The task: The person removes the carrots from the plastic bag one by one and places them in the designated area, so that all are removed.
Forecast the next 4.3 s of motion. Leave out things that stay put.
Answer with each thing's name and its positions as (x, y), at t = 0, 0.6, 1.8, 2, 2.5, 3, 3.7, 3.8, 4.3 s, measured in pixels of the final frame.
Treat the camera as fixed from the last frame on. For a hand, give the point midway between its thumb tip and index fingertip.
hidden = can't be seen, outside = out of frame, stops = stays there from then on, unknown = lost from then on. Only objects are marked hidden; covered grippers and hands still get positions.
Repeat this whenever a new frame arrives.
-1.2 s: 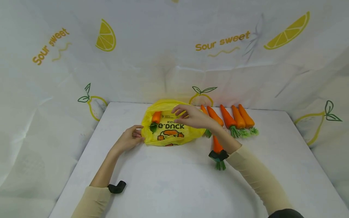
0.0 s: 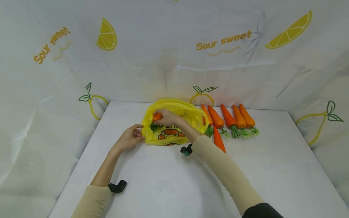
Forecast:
orange toy carrot with green leaves: (157, 117) (158, 118) (161, 121) (161, 123) (167, 124) (179, 120) (209, 124) (211, 126) (212, 134)
right hand: (157, 119) (157, 120) (163, 123) (164, 126) (171, 129) (184, 125) (216, 131) (218, 134) (219, 142)

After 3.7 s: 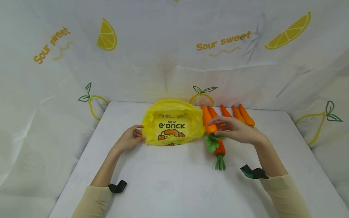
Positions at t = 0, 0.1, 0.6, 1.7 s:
orange toy carrot with green leaves: (209, 124) (211, 126) (212, 135) hidden
right hand: (216, 131) (218, 134) (219, 142) unknown

